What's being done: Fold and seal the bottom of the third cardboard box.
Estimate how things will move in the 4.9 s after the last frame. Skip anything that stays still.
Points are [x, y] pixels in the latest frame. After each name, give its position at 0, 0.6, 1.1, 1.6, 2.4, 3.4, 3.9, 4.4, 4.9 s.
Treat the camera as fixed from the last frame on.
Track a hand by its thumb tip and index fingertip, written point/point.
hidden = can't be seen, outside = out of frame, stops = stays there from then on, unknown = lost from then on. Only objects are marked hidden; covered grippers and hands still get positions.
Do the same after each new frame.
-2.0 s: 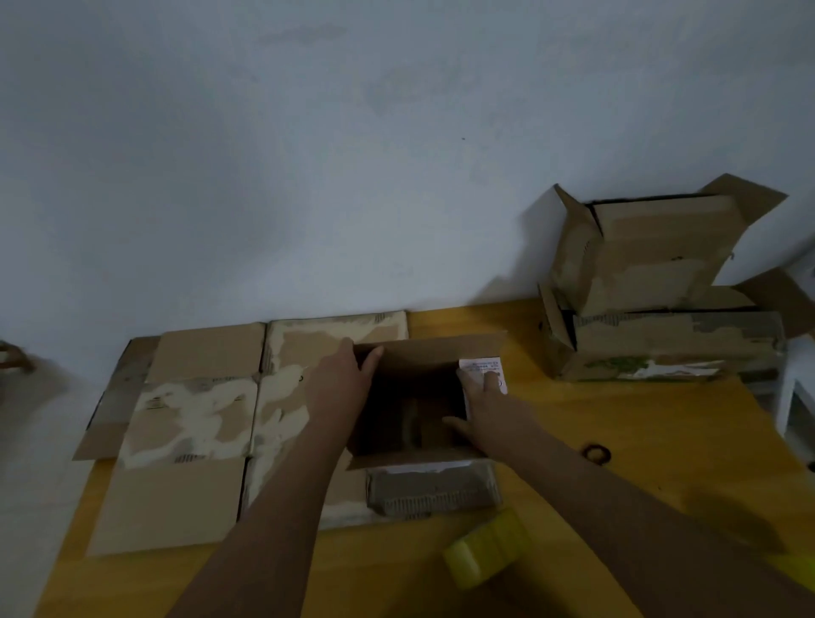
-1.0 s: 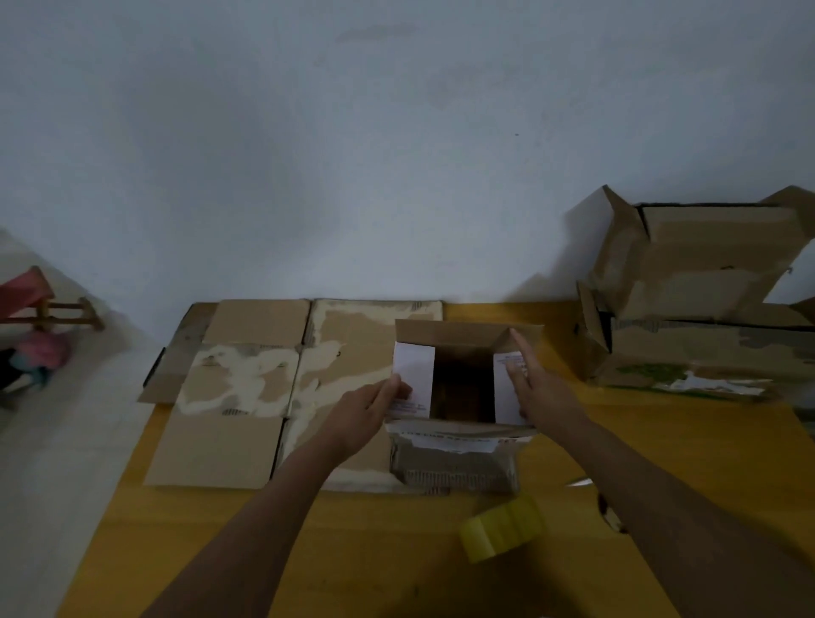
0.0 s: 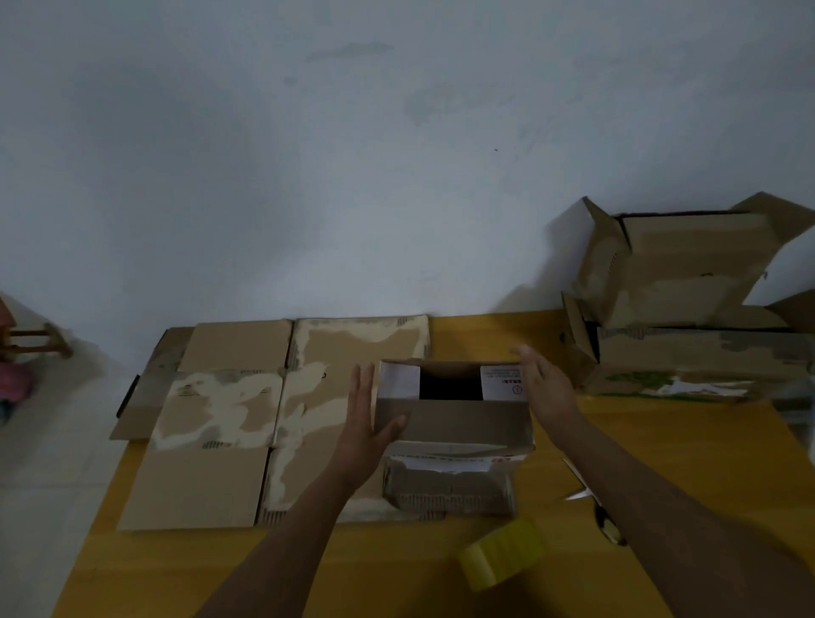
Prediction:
yellow tape roll: [502, 554] [502, 554] [486, 561] [474, 497] [438, 384] [447, 387] [487, 390] [453, 394] [436, 393]
left hand: [407, 416]/[369, 362] [436, 444]/[426, 391] [436, 444]/[424, 395] [436, 444]/[426, 391] [423, 416]/[430, 398] [394, 392]/[399, 405] [384, 392]/[392, 405] [348, 399]/[352, 408] [355, 403]/[360, 417]
right hand: [523, 349]/[509, 354] [514, 400]/[505, 373] [461, 556]/[478, 539] [458, 475]/[479, 492] [419, 346]/[429, 351] [432, 348]/[439, 355] [456, 360]/[476, 366] [413, 376]/[443, 377] [399, 370]/[430, 376]

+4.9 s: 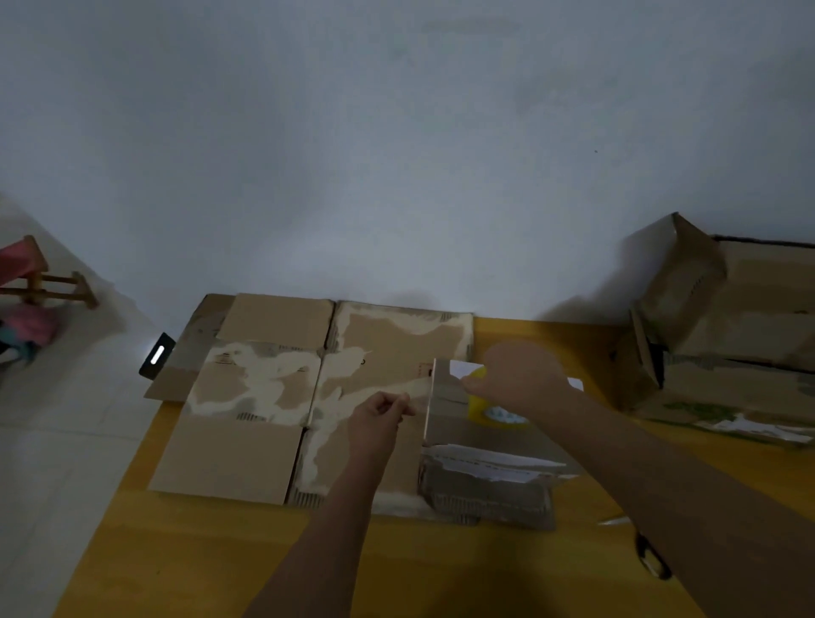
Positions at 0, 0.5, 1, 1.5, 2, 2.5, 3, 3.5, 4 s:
small cardboard box with white label: [497, 436] [497, 436] [501, 437] [499, 436] [520, 446] [520, 405] [517, 406] [515, 396] [521, 395]
yellow tape roll: [499, 399] [499, 402] [513, 398] [524, 396] [548, 398] [543, 362] [544, 362] [565, 458] [559, 522]
left hand: [403, 397]/[408, 411] [417, 416]/[417, 420] [464, 419]/[433, 388] [466, 418]/[451, 388] [472, 375]/[446, 354] [516, 401]/[480, 364] [515, 466]/[491, 393] [516, 464]/[493, 392] [524, 463]/[493, 393]
right hand: [461, 370]/[494, 381] [459, 365]/[493, 381] [465, 356]/[486, 361] [540, 369]/[538, 371] [582, 395]/[556, 391] [563, 357]/[544, 363] [564, 361]/[549, 363] [572, 409]/[559, 456] [558, 466]/[562, 513]

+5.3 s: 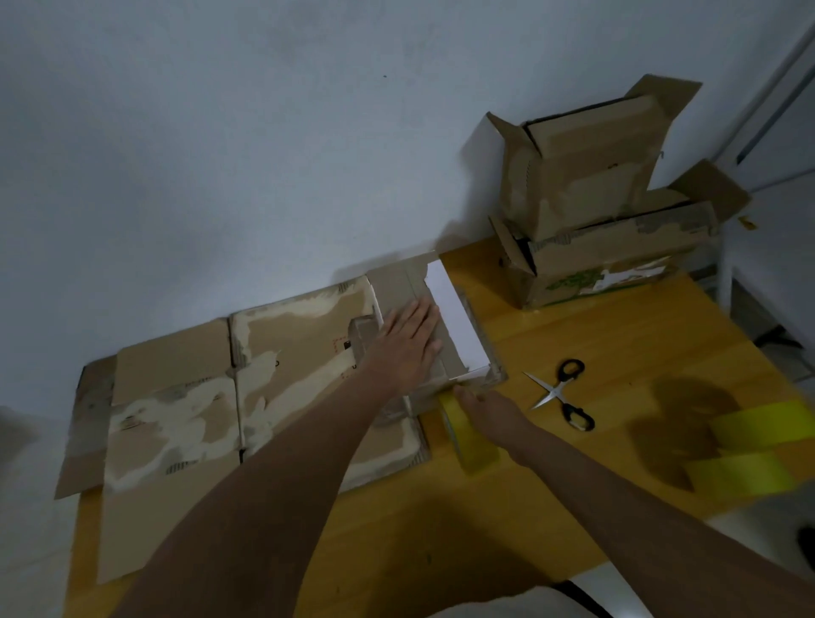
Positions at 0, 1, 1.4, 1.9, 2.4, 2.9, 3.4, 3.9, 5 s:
yellow tape roll: [469, 431] [473, 453] [467, 434] [467, 434] [467, 434] [467, 434] [477, 448] [470, 485] [477, 488]
black-handled scissors: [560, 392] [560, 392] [562, 388] [561, 402] [552, 341] [457, 353] [443, 354] [444, 353] [499, 408]
left hand: [438, 338]/[431, 304] [457, 384]/[453, 345] [455, 382]/[451, 348] [456, 381]/[450, 346] [456, 382]/[450, 347] [399, 411]/[377, 393] [471, 414]/[445, 398] [455, 427]/[451, 431] [465, 438]/[467, 440]
right hand: [456, 385]/[482, 413] [465, 421]/[489, 446] [558, 411]/[542, 396] [568, 406]/[565, 382] [542, 358]/[538, 328] [461, 372]/[455, 340] [457, 380]/[455, 345] [451, 371]/[449, 335] [491, 429]/[486, 411]

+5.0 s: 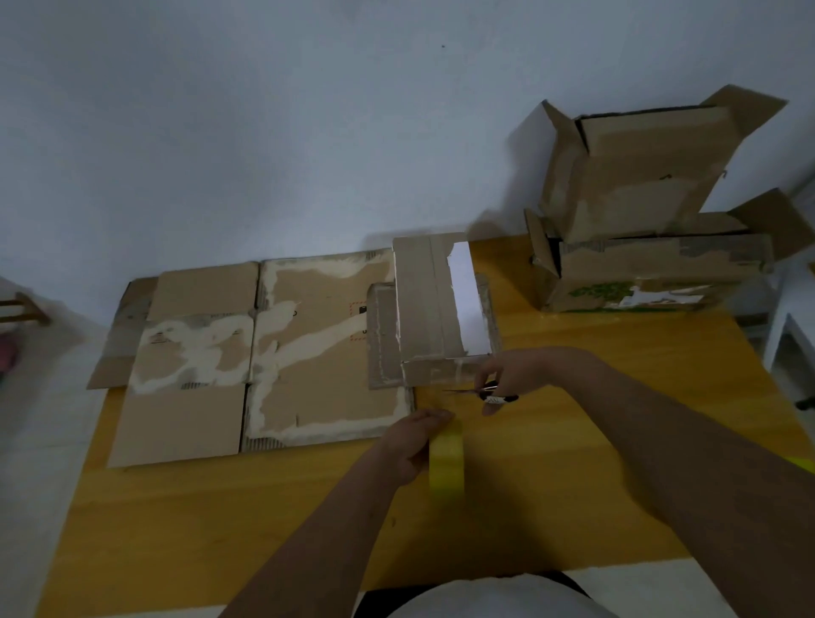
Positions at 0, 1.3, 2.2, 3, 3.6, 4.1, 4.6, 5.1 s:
yellow tape roll: [446, 460] [398, 434] [409, 420] stops
black-handled scissors: [485, 392] [482, 396] [484, 398] [483, 399] [484, 397] [484, 396] [538, 407] [540, 411]
left hand: [451, 418]/[454, 421] [362, 468]/[363, 477] [372, 443]/[373, 449] [365, 450]/[355, 430] [421, 353]/[443, 336] [447, 355]/[457, 333] [445, 353]/[456, 332] [430, 364]/[455, 334]
right hand: [477, 413]/[476, 396] [492, 406]/[481, 403] [490, 410]/[483, 404] [484, 413]/[480, 406] [491, 408]/[482, 401] [498, 396]/[477, 383] [547, 416]/[548, 404] [543, 422]/[555, 411]

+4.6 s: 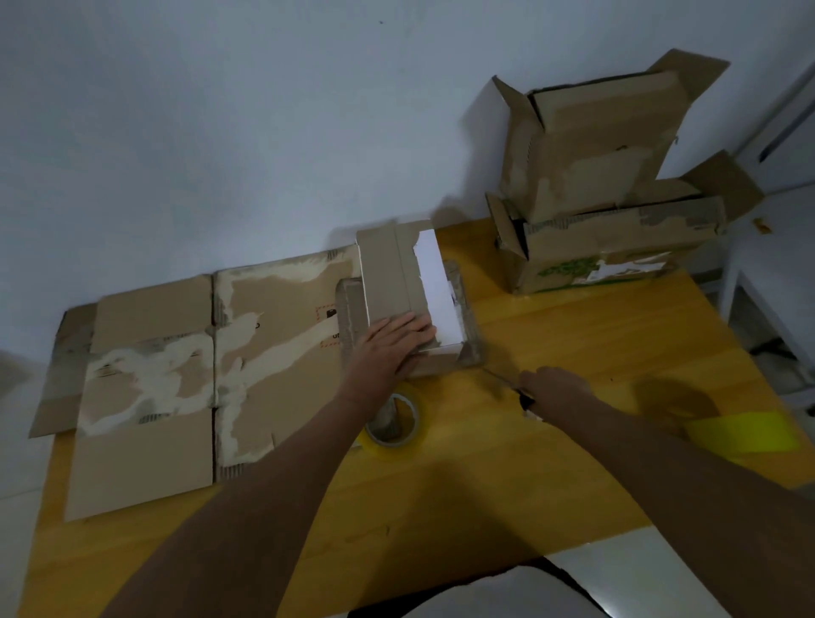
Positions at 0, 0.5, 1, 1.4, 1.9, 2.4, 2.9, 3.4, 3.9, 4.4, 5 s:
yellow tape roll: [392, 418] [392, 418] [392, 418] [392, 418] [392, 418] [397, 423] [397, 440] [400, 443] [484, 401] [516, 353] [498, 336]
black-handled scissors: [520, 392] [522, 394] [476, 389] [475, 398] [474, 409] stops
left hand: [420, 352]/[429, 328] [406, 365]/[428, 330] [391, 376]/[429, 326] [387, 373]/[429, 327] [391, 351]/[417, 314] [342, 465]/[362, 483] [368, 455]/[374, 457] [360, 445]/[371, 451] [320, 355]/[331, 350] [356, 361]/[355, 352] [363, 367]/[368, 357]
right hand: [529, 401]/[528, 389] [525, 406]/[536, 394] [488, 374]/[479, 367] [430, 370]/[431, 368] [425, 382]/[423, 383] [416, 410]/[425, 382] [412, 442]/[428, 418] [404, 469]/[414, 402] [443, 389]/[469, 380] [459, 330]/[499, 343] [453, 325]/[492, 325]

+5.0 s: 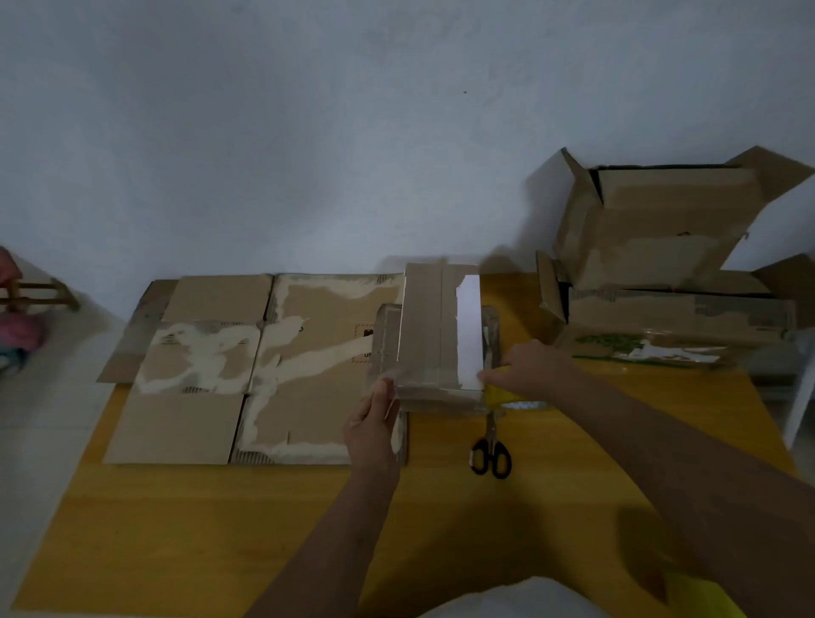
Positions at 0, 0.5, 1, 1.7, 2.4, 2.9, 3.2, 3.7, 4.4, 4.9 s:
yellow tape roll: [520, 391] [492, 419] [460, 435] [467, 437] [442, 438] [441, 453] [448, 442] stops
black-handled scissors: [490, 446] [490, 446] [490, 446] [490, 446] [490, 446] [490, 446] [481, 481] [535, 449] [432, 358] [429, 362]
left hand: [384, 390]/[390, 381] [367, 366]/[378, 362] [356, 335]/[365, 335] [330, 343]/[332, 331] [405, 386]/[416, 366] [408, 386]/[418, 363] [410, 386]/[419, 364] [409, 385]/[418, 367] [394, 374]/[401, 366] [411, 408]/[420, 406]
right hand: [477, 371]/[515, 380] [459, 387]/[492, 402] [433, 387]/[461, 407] [431, 384]/[461, 392] [437, 405]/[444, 426] [437, 420]/[441, 409] [494, 461]/[491, 465] [533, 467]/[552, 464] [436, 377]/[436, 346] [435, 380]/[427, 347]

